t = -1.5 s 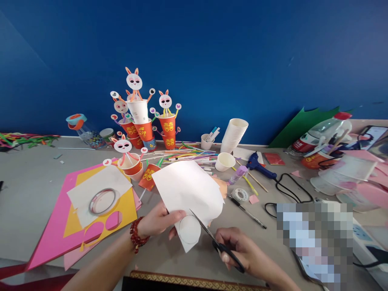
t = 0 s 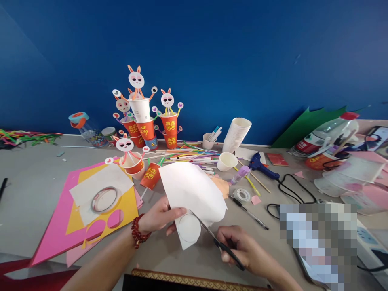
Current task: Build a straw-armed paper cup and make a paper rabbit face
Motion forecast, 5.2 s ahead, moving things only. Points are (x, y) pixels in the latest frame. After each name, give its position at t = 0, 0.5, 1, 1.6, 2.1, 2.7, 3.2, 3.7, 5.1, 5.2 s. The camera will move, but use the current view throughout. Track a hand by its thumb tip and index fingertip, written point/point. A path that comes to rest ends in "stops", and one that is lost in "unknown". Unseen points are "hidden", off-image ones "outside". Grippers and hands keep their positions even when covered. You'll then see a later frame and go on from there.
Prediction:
white paper sheet with a drawn circle: (190, 196) (195, 184) (196, 185) (196, 189) stops
black-handled scissors: (217, 241) (207, 226) (202, 230) (203, 231) (203, 231) (208, 232) (207, 230) stops
left hand: (186, 209)/(189, 211) (184, 201)/(189, 193) (186, 203)/(190, 203) (188, 208)/(192, 211) (188, 206)/(189, 212) (191, 208)/(194, 215) (191, 210)/(194, 219) (190, 209)/(194, 218) stops
right hand: (218, 257)/(232, 249) (200, 233)/(215, 237) (203, 242)/(206, 248) (205, 241)/(205, 247) (206, 241)/(205, 248) (212, 244)/(214, 254) (210, 240)/(214, 245) (211, 239)/(213, 244) stops

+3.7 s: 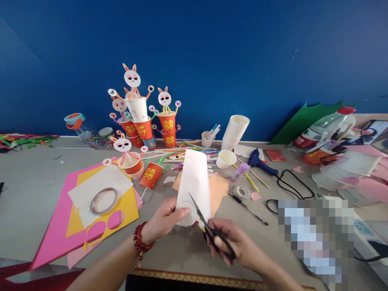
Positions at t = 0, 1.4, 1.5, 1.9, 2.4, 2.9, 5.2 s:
black-handled scissors: (207, 227) (207, 226) (207, 227) (206, 228) (200, 220) (199, 220) (180, 215)
left hand: (190, 207)/(194, 217) (191, 207)/(193, 213) (191, 207)/(192, 215) (190, 210)/(193, 204) (196, 220)/(200, 214) (191, 215)/(196, 218) (176, 203)/(177, 192)
right hand: (212, 236)/(214, 241) (212, 237)/(216, 240) (211, 237)/(216, 239) (209, 238)/(213, 239) (204, 234)/(203, 237) (202, 233)/(202, 237) unknown

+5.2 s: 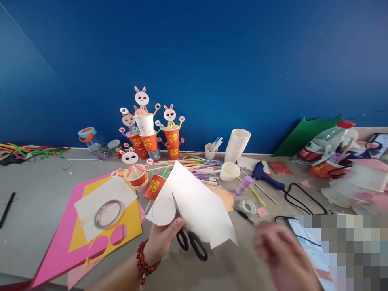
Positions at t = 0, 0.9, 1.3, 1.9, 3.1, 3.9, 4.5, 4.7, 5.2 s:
white paper sheet with a drawn circle: (193, 205) (200, 202) (199, 201) (201, 208) (206, 203) (205, 206) (204, 208) (203, 207) (211, 203)
black-handled scissors: (184, 230) (196, 247) (197, 241) (198, 248) (206, 240) (202, 244) (207, 247) (209, 246) (204, 236)
left hand: (180, 218)/(181, 206) (198, 234)/(196, 239) (179, 228)/(187, 213) (181, 212)/(180, 204) (199, 223)/(197, 211) unknown

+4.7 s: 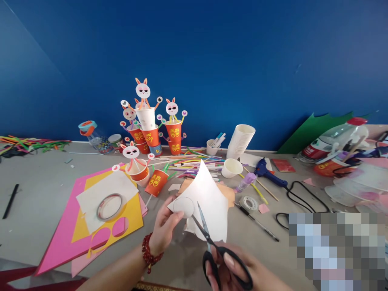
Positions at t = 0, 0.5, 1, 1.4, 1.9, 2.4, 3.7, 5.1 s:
white paper sheet with a drawn circle: (205, 202) (213, 199) (216, 197) (216, 197) (215, 198) (217, 198) (219, 196) (220, 198)
black-handled scissors: (210, 241) (205, 231) (202, 227) (202, 226) (203, 226) (204, 226) (206, 226) (207, 229)
left hand: (182, 209)/(184, 198) (184, 210)/(187, 203) (185, 211)/(188, 207) (187, 213)/(189, 208) (187, 214)/(189, 208) (187, 213)/(190, 208) (188, 214)/(191, 209) (187, 214)/(190, 214)
right hand: (219, 251)/(210, 271) (212, 249)/(204, 249) (207, 244)/(199, 244) (206, 244)/(201, 245) (207, 243)/(201, 247) (209, 243)/(201, 247) (211, 242)/(206, 247) (212, 244)/(210, 250)

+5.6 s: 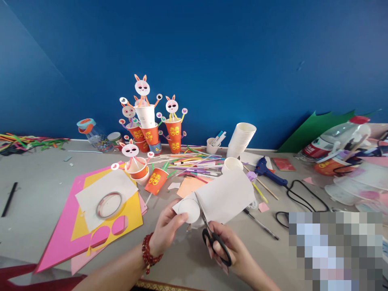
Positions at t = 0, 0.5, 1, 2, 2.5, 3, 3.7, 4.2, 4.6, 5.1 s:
white paper sheet with a drawn circle: (220, 196) (221, 199) (222, 199) (221, 200) (215, 207) (217, 207) (219, 209) (211, 204) (207, 203) (210, 206)
black-handled scissors: (208, 228) (209, 229) (209, 229) (197, 229) (195, 230) (197, 228) (198, 230) (194, 221) stops
left hand: (186, 212)/(188, 213) (185, 213)/(188, 212) (186, 213)/(188, 213) (185, 207)/(189, 198) (183, 205)/(188, 200) (186, 206)/(190, 201) (186, 205)/(191, 206) (186, 204)/(189, 199) (187, 200)/(190, 197) (188, 204)/(194, 202)
right hand: (212, 241)/(210, 246) (213, 242)/(212, 247) (214, 242)/(214, 250) (199, 237)/(193, 246) (201, 239)/(187, 251) (203, 235)/(185, 250) (203, 240)/(189, 251) (197, 229)/(185, 239) (199, 224)/(187, 238) (198, 230)/(193, 241)

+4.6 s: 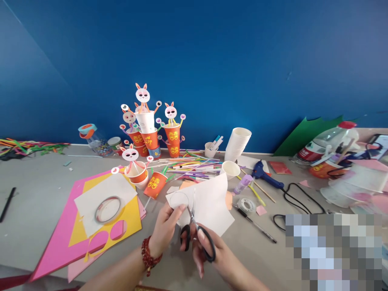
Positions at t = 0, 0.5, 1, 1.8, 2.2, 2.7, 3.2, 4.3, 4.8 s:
white paper sheet with a drawn circle: (205, 206) (208, 208) (209, 209) (207, 215) (207, 215) (208, 216) stops
black-handled scissors: (193, 222) (195, 225) (196, 224) (199, 224) (199, 223) (199, 225) stops
left hand: (185, 203)/(188, 201) (187, 206)/(192, 205) (186, 208)/(190, 210) (188, 210)/(190, 216) (188, 210)/(190, 215) (190, 209)/(192, 215) (189, 210)/(192, 215) (173, 193)/(159, 170) (193, 222)/(197, 214)
right hand: (197, 227)/(186, 241) (196, 233)/(192, 244) (197, 233)/(193, 242) (199, 232)/(200, 243) (201, 232)/(200, 243) (203, 232)/(202, 243) (202, 232)/(202, 245) (208, 242)/(203, 246) (204, 239)/(203, 244)

